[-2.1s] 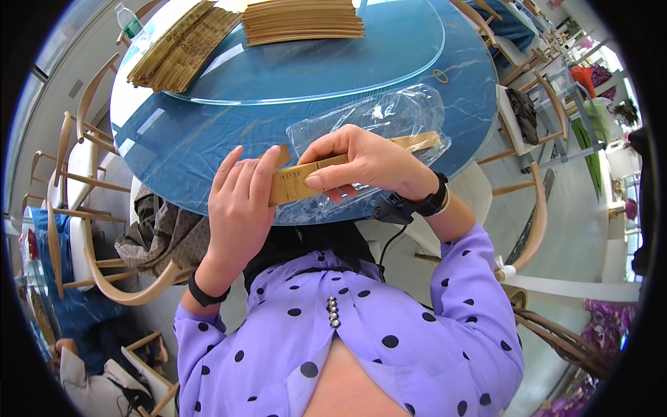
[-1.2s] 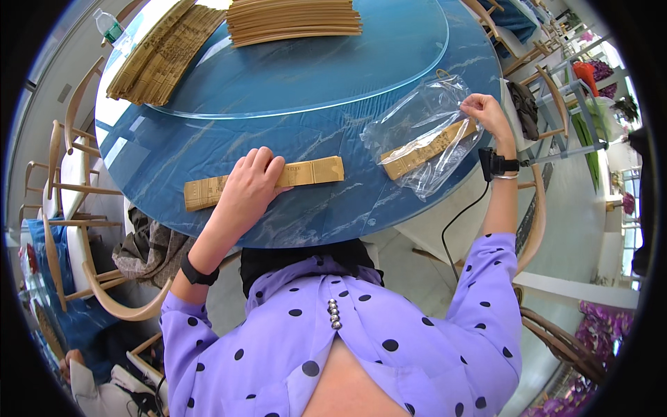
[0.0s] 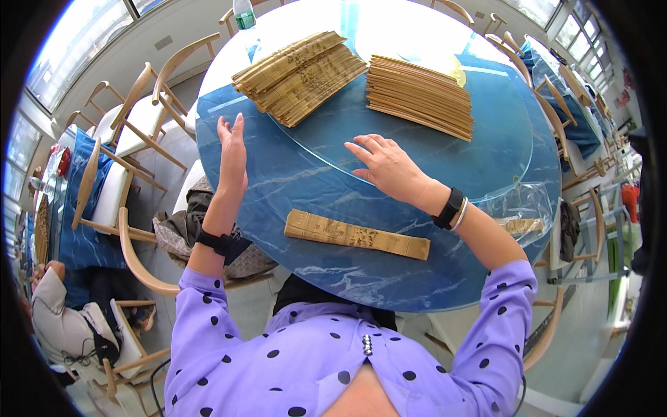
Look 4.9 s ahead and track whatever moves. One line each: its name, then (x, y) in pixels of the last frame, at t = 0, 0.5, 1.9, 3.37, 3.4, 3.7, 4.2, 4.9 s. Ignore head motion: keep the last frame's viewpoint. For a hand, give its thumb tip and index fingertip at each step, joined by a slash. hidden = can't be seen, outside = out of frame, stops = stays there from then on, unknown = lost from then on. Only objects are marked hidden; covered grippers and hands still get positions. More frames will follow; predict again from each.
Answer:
left hand: (237, 114)/(224, 114) (243, 92)/(224, 88) (228, 71)/(241, 69) (256, 122)/(244, 116) (260, 131)/(253, 125) (307, 133)/(308, 137) (311, 139)/(312, 143) (309, 141)/(309, 146)
right hand: (355, 171)/(349, 145) (326, 168)/(330, 157) (280, 144)/(302, 96) (315, 146)/(339, 126) (318, 145)/(340, 125) (335, 105)/(313, 79) (323, 105)/(276, 70) (311, 90)/(270, 60)

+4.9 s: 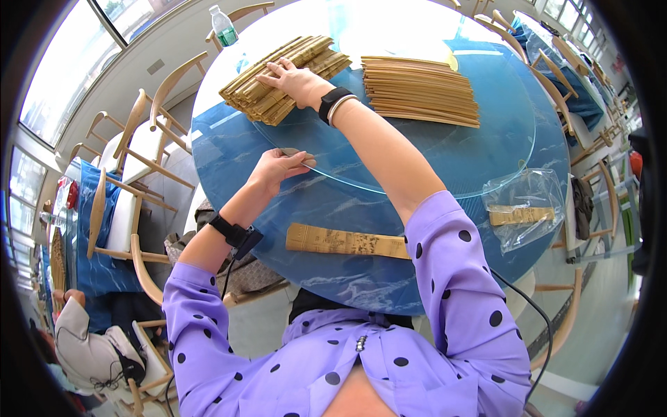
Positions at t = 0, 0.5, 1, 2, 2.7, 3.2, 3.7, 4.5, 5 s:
small stack of brown paper sleeves: (356, 243) (356, 243) (356, 243) (356, 243) (356, 243) (368, 241) (371, 244) (376, 247) (378, 244)
left hand: (304, 151)/(306, 156) (305, 153)/(308, 157) (307, 151)/(309, 156) (292, 220)/(290, 203) (339, 257)/(325, 213) (335, 246)/(327, 223) (339, 240)/(323, 213) (347, 256)/(340, 222) (373, 252)/(373, 230)
right hand: (301, 98)/(255, 75) (363, 44)/(371, 34) (401, 60)/(415, 62) (407, 43)/(413, 45) (431, 154)/(446, 127) (406, 264)/(413, 224) (421, 262)/(422, 245) (459, 310)/(474, 262) (465, 415)/(461, 397)

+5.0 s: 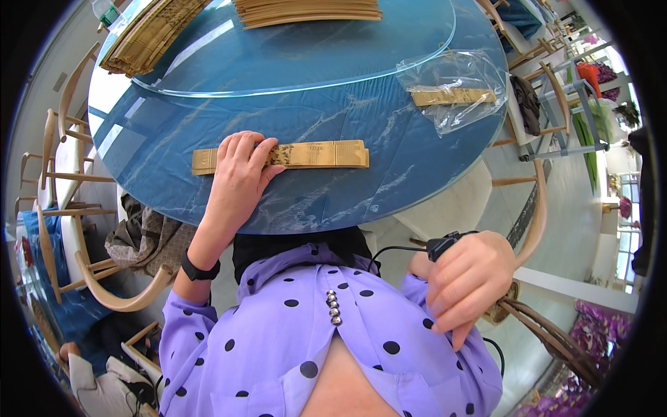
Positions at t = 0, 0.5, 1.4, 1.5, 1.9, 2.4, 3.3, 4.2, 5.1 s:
small stack of brown paper sleeves: (281, 155) (279, 160) (275, 163) (271, 164) (258, 169) (258, 169) (258, 169) (265, 172) (260, 173)
pair of wooden chopsticks: hidden hidden hidden hidden hidden hidden (305, 36) (452, 95) (380, 155)
left hand: (280, 167)/(272, 140) (272, 174)/(266, 147) (262, 177)/(258, 148) (263, 168)/(261, 146) (303, 192)/(308, 141) (286, 195)/(293, 146) (295, 211)/(287, 163) (330, 181)/(325, 162) (319, 195)/(320, 168)
right hand: (453, 347)/(438, 324) (356, 184)/(354, 143) (389, 155)/(388, 138) (386, 147)/(386, 131) (330, 44)/(334, 37) (311, 29)/(314, 19) (304, 35)/(309, 27) (411, 114)/(423, 115) (347, 177)/(341, 175)

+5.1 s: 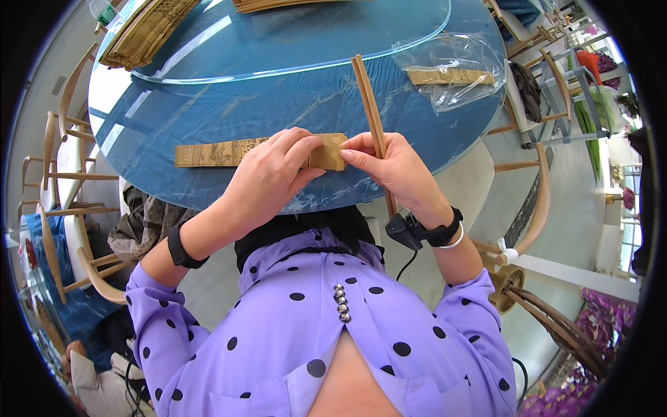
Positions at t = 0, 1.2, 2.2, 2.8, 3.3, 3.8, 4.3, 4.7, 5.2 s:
small stack of brown paper sleeves: (255, 152) (240, 154) (239, 156) (264, 151) stops
pair of wooden chopsticks: (376, 133) (361, 131) (366, 135) (379, 122) (379, 124) (367, 125) (361, 127) (363, 121) (401, 135)
printed brown paper chopstick sleeve: hidden (250, 141) (259, 134) (264, 132) (266, 140) (265, 139) (262, 136) (259, 136) (251, 131)
left hand: (316, 176)/(316, 148) (321, 174)/(325, 141) (308, 159)/(314, 140) (326, 161)/(332, 126) (333, 179)/(331, 140) (335, 179)/(328, 145) (330, 171)/(318, 149) (328, 164)/(317, 145) (308, 150)/(297, 123)
right hand: (344, 155)/(338, 154) (331, 158)/(333, 159) (342, 147)/(355, 160) (343, 145)/(336, 144) (344, 157)/(334, 150) (334, 158)/(328, 155) (335, 160)/(331, 156) (335, 153)/(332, 147) (375, 144)/(410, 144)

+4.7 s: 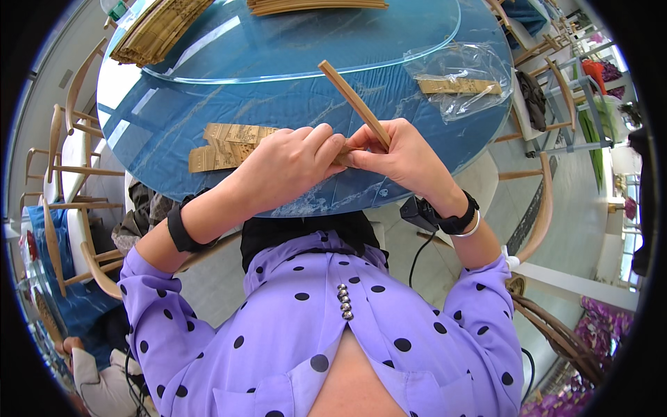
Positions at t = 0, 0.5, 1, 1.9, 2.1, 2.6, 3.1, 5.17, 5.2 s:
pair of wooden chopsticks: (375, 127) (412, 142) (415, 149) (394, 151) (393, 153) (355, 162) (347, 163) (317, 153) (317, 153)
printed brown paper chopstick sleeve: (273, 138) (265, 133) (265, 133) (255, 126) (253, 121) (226, 125) (232, 103) (213, 95) (213, 92)
left hand: (340, 167)/(331, 149) (320, 153)/(311, 126) (321, 150)/(309, 126) (312, 128)/(306, 131) (306, 124)/(303, 109) (245, 124)/(264, 145) (271, 127)/(283, 153) (245, 118)/(259, 133) (247, 118)/(260, 135)
right hand: (348, 158)/(344, 151) (388, 150)/(421, 151) (389, 155)/(408, 151) (363, 162)/(386, 147) (360, 160)/(381, 146) (326, 170)/(344, 152) (332, 169)/(345, 141) (341, 182)/(346, 169) (341, 182)/(346, 170)

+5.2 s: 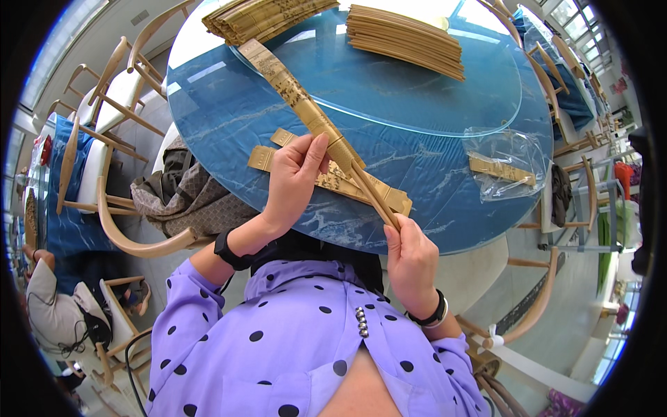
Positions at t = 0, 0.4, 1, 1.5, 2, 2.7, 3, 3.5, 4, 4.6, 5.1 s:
pair of wooden chopsticks: (373, 194) (368, 189) (325, 157) (324, 157) (332, 140) (349, 128) (353, 128) (366, 118) (342, 129) (369, 86) outside
printed brown paper chopstick sleeve: (302, 103) (306, 106) (301, 93) (309, 97) (323, 99) (349, 111) (354, 118) (367, 111) (342, 123) (369, 86) outside
left hand: (325, 140)/(329, 159) (333, 153)/(337, 173) (316, 113)/(331, 129) (315, 120)/(328, 135) (328, 127)/(334, 152) (341, 152)/(337, 177) (345, 165)/(338, 186) (344, 155)/(350, 177) (346, 135)/(352, 161) (358, 152)/(359, 163) (223, 1)/(226, 1)
right hand: (385, 226)/(392, 217) (380, 224)/(386, 218) (353, 240)/(359, 209) (342, 252)/(344, 235) (340, 226)/(347, 212) (341, 224)/(355, 209) (343, 218)/(359, 202) (342, 205)/(346, 172) (338, 222)/(336, 200) (342, 205)/(341, 177) (386, 132)/(392, 115)

